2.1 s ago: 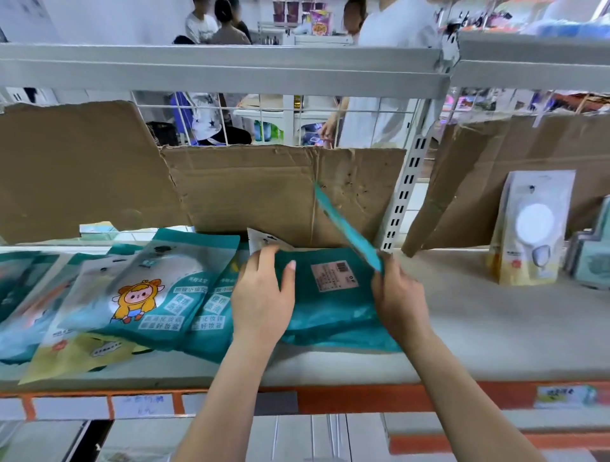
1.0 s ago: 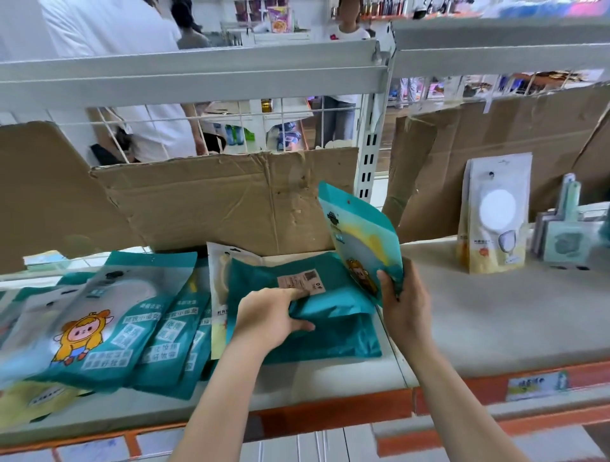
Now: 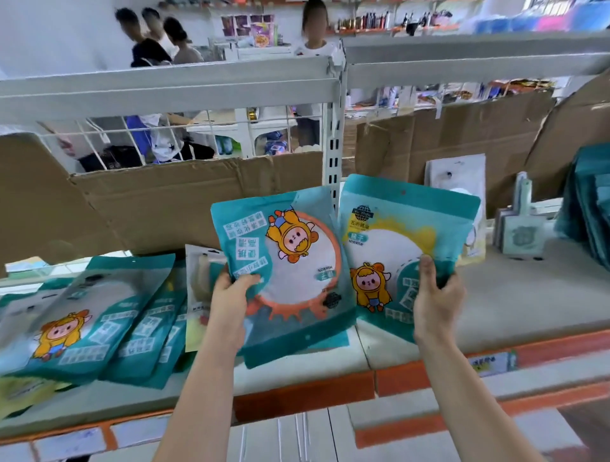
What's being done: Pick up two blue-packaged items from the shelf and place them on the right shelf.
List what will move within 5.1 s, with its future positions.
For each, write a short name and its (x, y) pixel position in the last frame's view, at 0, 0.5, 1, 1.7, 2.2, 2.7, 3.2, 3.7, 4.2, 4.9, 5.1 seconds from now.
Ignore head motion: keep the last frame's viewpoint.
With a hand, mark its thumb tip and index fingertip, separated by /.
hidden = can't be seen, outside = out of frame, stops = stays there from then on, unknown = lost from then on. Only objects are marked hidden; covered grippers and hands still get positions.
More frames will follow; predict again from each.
teal packet with yellow-rimmed mirror: (404, 257) (484, 325) outside outside outside outside outside outside outside outside outside
teal packet with orange-rimmed mirror: (284, 273) (327, 307) (490, 322) outside outside outside outside outside outside outside outside
left hand: (257, 273)/(250, 259) (285, 280)/(289, 273) (445, 285)/(441, 281) outside outside outside outside outside outside outside outside
right hand: (425, 253)/(425, 264) (545, 325)/(524, 346) outside outside outside outside outside outside outside outside outside

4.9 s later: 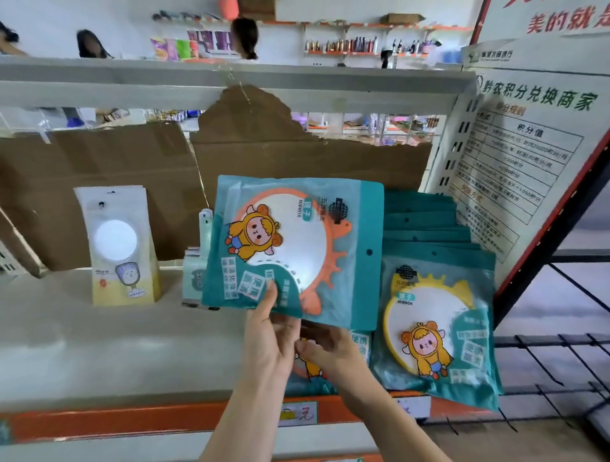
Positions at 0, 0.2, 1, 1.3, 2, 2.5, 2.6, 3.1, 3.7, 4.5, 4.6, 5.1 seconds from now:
teal packet with orange-rimmed mirror: (295, 251) (306, 255) (335, 291) (320, 300) (298, 313) (295, 295) (290, 287) (298, 280) (287, 283) (299, 281) (298, 282) (282, 296)
left hand: (277, 285)/(278, 274) (300, 294)/(303, 280) (269, 284)/(260, 269) (302, 304)/(291, 303) (299, 331)/(265, 290) (292, 319)/(276, 291) (302, 308)/(272, 286) (297, 302)/(269, 267) (291, 305)/(253, 272) (300, 300)/(257, 250) (298, 302)/(259, 253) (366, 310)/(348, 283)
right hand: (293, 342)/(286, 323) (308, 313)/(316, 292) (382, 272)/(377, 278) (363, 276)/(362, 282) (348, 408)/(350, 328) (314, 353)/(346, 289) (316, 344)/(344, 281) (310, 307)/(354, 276) (293, 293)/(345, 260) (306, 307)/(347, 268) (308, 311)/(346, 273) (384, 308)/(401, 285)

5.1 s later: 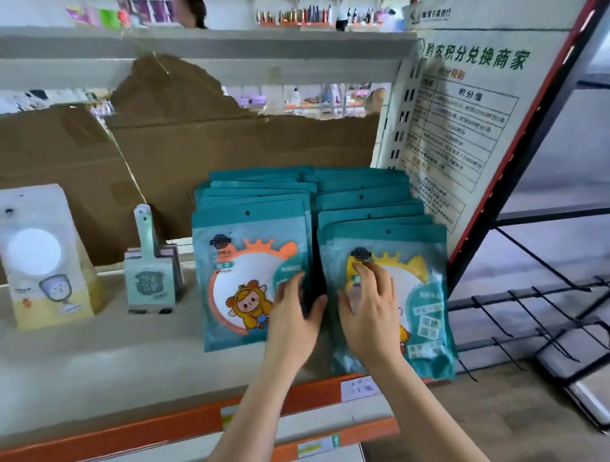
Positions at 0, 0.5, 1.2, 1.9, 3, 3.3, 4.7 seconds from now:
teal packet with yellow-rimmed mirror: (391, 299) (382, 300) (368, 266) (374, 272) hidden hidden hidden
left hand: (323, 295)/(303, 269) (373, 310)/(327, 281) (365, 282)/(309, 247) (330, 283)/(304, 260) outside outside outside
right hand: (340, 291)/(356, 266) (379, 301)/(438, 276) (370, 283)/(419, 241) (382, 283)/(402, 254) outside/(31, 420) outside outside

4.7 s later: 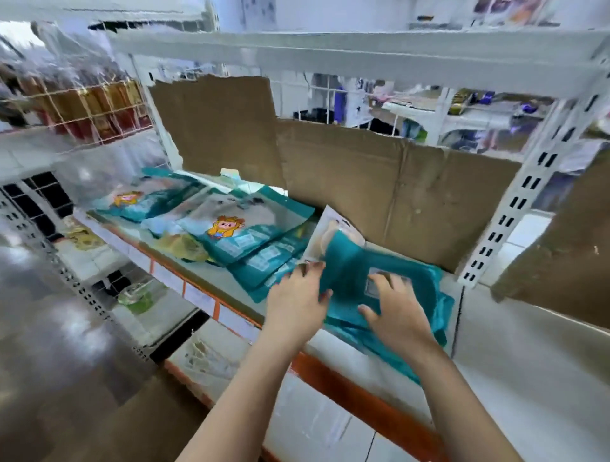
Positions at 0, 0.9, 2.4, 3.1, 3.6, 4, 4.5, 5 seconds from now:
teal packet with gray-rimmed mirror: (381, 286) (373, 290) (446, 263) (478, 267) (462, 275) (491, 286) (519, 370) outside
teal packet with gray-rimmed mirror: hidden hidden (378, 298) (380, 273) (370, 276) (370, 275) (352, 300) (455, 418)
left hand: (330, 285)/(321, 256) (342, 264)/(344, 246) (358, 369)/(380, 330) (364, 278)/(365, 274) (369, 255)/(356, 248) (348, 271)/(351, 245) (331, 247)/(328, 245) (439, 327)/(440, 334)
right hand: (357, 301)/(369, 269) (347, 316)/(385, 285) (435, 311)/(450, 299) (461, 307)/(477, 306) (447, 299)/(454, 305) (474, 312)/(477, 310) (605, 408)/(582, 415) outside

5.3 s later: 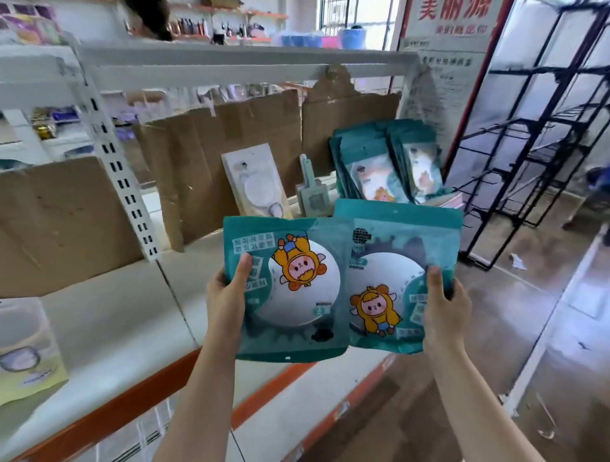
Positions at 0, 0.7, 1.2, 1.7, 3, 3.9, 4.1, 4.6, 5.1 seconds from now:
teal packet with gray-rimmed mirror: (396, 276) (479, 226) (471, 186) (455, 161) (445, 161) stops
teal packet with gray-rimmed mirror: (288, 289) (400, 220) (404, 181) (409, 168) (397, 157) (412, 146) (413, 147) (406, 176) (389, 176)
left hand: (249, 252)/(249, 258) (372, 195)/(366, 200) (378, 165)/(375, 170) (384, 158)/(380, 162) (382, 161)/(373, 163) (402, 171)/(385, 173) (374, 175)/(364, 173) (391, 176)/(380, 172) (389, 185)/(349, 173)
right hand: (434, 264)/(427, 280) (509, 220)/(502, 230) (496, 179)/(490, 188) (475, 153)/(473, 161) (427, 174)/(427, 165) (419, 170)/(413, 165) (424, 161)/(420, 155) (410, 169)/(409, 168) (396, 186)/(399, 157)

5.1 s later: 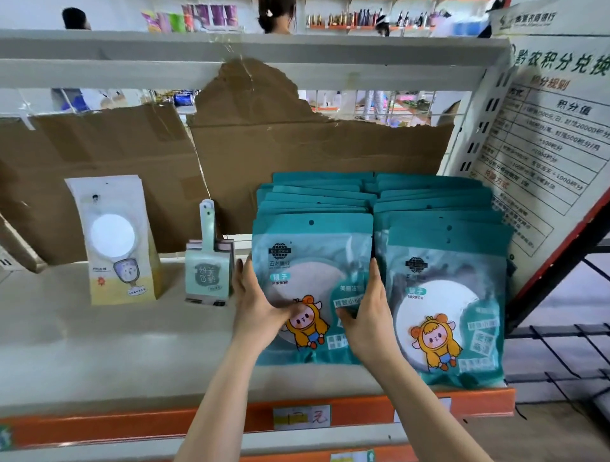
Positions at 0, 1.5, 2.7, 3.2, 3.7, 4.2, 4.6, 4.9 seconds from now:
left hand: (311, 303)/(251, 254) (38, 425)/outside outside outside outside outside outside outside
right hand: (339, 307)/(374, 255) (189, 344)/(187, 300) outside outside outside outside outside outside

